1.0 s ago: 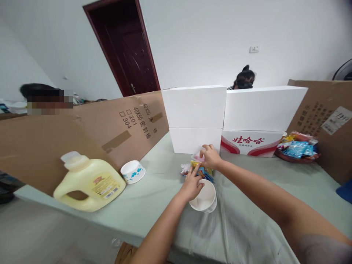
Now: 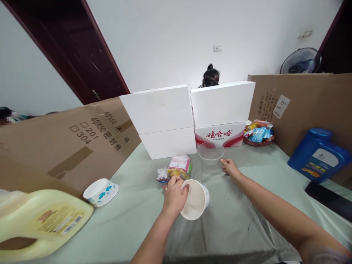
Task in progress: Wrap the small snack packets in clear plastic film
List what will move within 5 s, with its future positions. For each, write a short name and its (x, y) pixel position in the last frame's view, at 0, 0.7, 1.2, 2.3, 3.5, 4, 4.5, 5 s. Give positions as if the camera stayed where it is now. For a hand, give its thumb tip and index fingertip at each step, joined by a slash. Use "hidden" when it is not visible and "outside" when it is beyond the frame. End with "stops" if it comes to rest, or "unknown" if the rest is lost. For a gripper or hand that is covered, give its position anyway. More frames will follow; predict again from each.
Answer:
white paper bowl with blue leaves: (194, 199) (242, 160) (236, 156) stops
blue snack packets: hidden (182, 187) (188, 188) (228, 198) (225, 197) (226, 197) (221, 200) (232, 153)
clear plastic film: hidden (183, 187) (188, 188) (230, 195) (228, 206) (225, 213) (219, 212) (226, 203)
white utility knife: (265, 197) (265, 197) (254, 189) (246, 192) (265, 192) stops
left hand: (184, 185)/(185, 189) (214, 198)/(216, 197) (186, 196)/(192, 188) (220, 205)/(224, 197) (216, 204)/(220, 202) (208, 213)/(212, 203) (211, 222)/(208, 186) (211, 225)/(210, 192)
right hand: (220, 157)/(222, 161) (242, 164)/(245, 160) (256, 194)/(255, 187) (260, 200)/(253, 197) (234, 229)/(235, 234) (245, 212)/(242, 194) (222, 207)/(216, 188) (225, 153)/(226, 153)

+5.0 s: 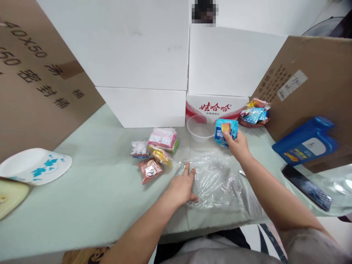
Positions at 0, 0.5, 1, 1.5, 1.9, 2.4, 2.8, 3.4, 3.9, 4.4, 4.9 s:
blue snack packets: (226, 132) (198, 131) stops
clear plastic film: (212, 182) (213, 186) (207, 186) (210, 183) (210, 177) (203, 177) (203, 176) (204, 179) (214, 184) (214, 182) (216, 183)
left hand: (194, 202)/(196, 171) (194, 200)/(194, 170) (199, 183)/(200, 167) (188, 215)/(188, 211) (183, 178)/(179, 179) (177, 173)/(177, 164) (192, 182)/(193, 178) (200, 198)/(201, 174) (195, 206)/(200, 184) (188, 189)/(189, 192) (188, 183)/(189, 176)
right hand: (223, 132)/(223, 131) (202, 163)/(200, 154) (211, 180)/(216, 161) (242, 223)/(233, 209) (241, 181)/(236, 179) (228, 170)/(229, 164) (226, 170)/(226, 167) (208, 194)/(208, 172) (243, 203)/(236, 195) (245, 207)/(240, 200) (248, 184)/(243, 183)

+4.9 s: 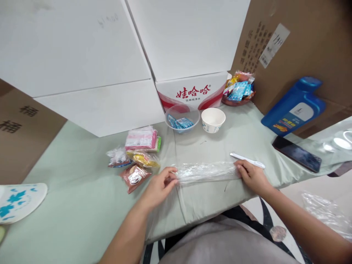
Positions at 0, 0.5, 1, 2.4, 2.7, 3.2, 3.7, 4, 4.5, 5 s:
clear plastic film: (207, 172) (204, 172) (211, 178) (187, 173) (187, 171) (188, 169) (192, 171) (194, 174) (193, 167) (193, 167)
left hand: (176, 180)/(177, 173) (172, 170)/(171, 165) (194, 186)/(195, 176) (196, 203)/(198, 193) (192, 193)/(197, 187) (182, 181)/(189, 167) (183, 178)/(190, 175) (183, 181)/(192, 179) (179, 183)/(189, 165) (190, 185)/(196, 175)
right hand: (239, 166)/(234, 166) (233, 164)/(234, 159) (242, 182)/(233, 180) (195, 175)/(187, 174) (197, 171)/(188, 171) (190, 180)/(186, 179) (194, 202)/(189, 190) (200, 192)/(195, 192) (196, 158)/(197, 160) (195, 162)/(189, 160)

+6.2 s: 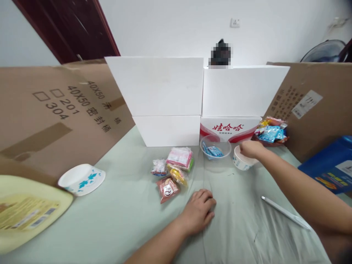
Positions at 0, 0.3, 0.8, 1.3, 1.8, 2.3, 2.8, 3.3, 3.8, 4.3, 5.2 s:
pink snack packets: (179, 157) (180, 157) (199, 162) (230, 194) (229, 194) (225, 193) (230, 200) (228, 200) (231, 202) (233, 192) (213, 139)
clear plastic film: (179, 155) (180, 156) (198, 161) (230, 192) (229, 192) (225, 191) (234, 200) (217, 204) (229, 227) (229, 223) (222, 199)
white utility knife: (286, 213) (283, 210) (278, 207) (275, 204) (245, 196) (280, 205) stops
left hand: (213, 214)/(217, 204) (206, 202)/(211, 199) (195, 189)/(194, 180) (210, 209)/(221, 197) (210, 214)/(224, 202) (214, 211)/(212, 186) (203, 194)/(205, 194) (212, 222)/(215, 223) (215, 237)/(218, 193) (216, 242)/(216, 195) (217, 240)/(216, 202)
right hand: (236, 148)/(239, 150) (191, 169)/(188, 154) (204, 175)/(203, 159) (273, 205)/(269, 196) (253, 202)/(245, 194) (228, 201)/(230, 181) (264, 188)/(260, 186) (242, 216)/(236, 208) (238, 215)/(233, 199) (239, 202)/(231, 188) (217, 135)/(214, 129)

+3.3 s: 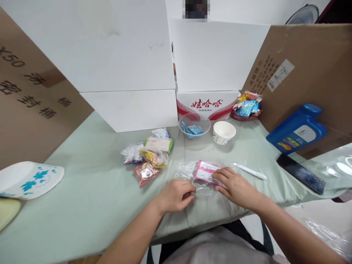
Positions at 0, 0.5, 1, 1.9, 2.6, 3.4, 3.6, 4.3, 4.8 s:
pink snack packets: (207, 173) (210, 174) (212, 166) (192, 118) (195, 120) stops
clear plastic film: (197, 178) (209, 195) (209, 191) (202, 173) (195, 176) (203, 185) (205, 181) (204, 176) (205, 176)
left hand: (192, 194)/(194, 194) (196, 205)/(198, 169) (197, 209)/(197, 171) (197, 207)/(196, 176) (190, 189)/(189, 174) (192, 216)/(194, 193) (184, 231)/(198, 195) (187, 183)/(179, 163) (177, 176)/(179, 166)
right hand: (218, 184)/(213, 178) (215, 184)/(211, 172) (217, 173)/(210, 163) (195, 113)/(192, 107) (228, 185)/(229, 191) (236, 189)/(238, 195) (241, 186)/(238, 189) (233, 168)/(231, 165) (235, 175)/(234, 170)

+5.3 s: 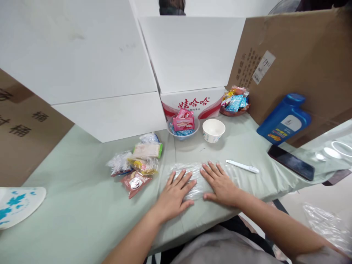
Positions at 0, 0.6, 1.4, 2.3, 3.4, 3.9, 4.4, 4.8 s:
clear plastic film: (198, 180) (204, 179) (208, 182) (204, 188) (201, 185) (200, 178) (196, 173) (192, 172)
left hand: (192, 201)/(198, 182) (173, 194)/(176, 196) (184, 188)/(188, 177) (199, 214)/(206, 203) (195, 205)/(198, 192) (192, 203)/(199, 188) (191, 197)/(197, 182) (190, 195)/(195, 181)
right hand: (204, 195)/(202, 171) (237, 193)/(231, 192) (229, 185)/(226, 171) (226, 203)/(219, 206) (199, 177)/(193, 172) (208, 189)/(202, 189) (199, 164)/(199, 164) (196, 177)/(190, 173)

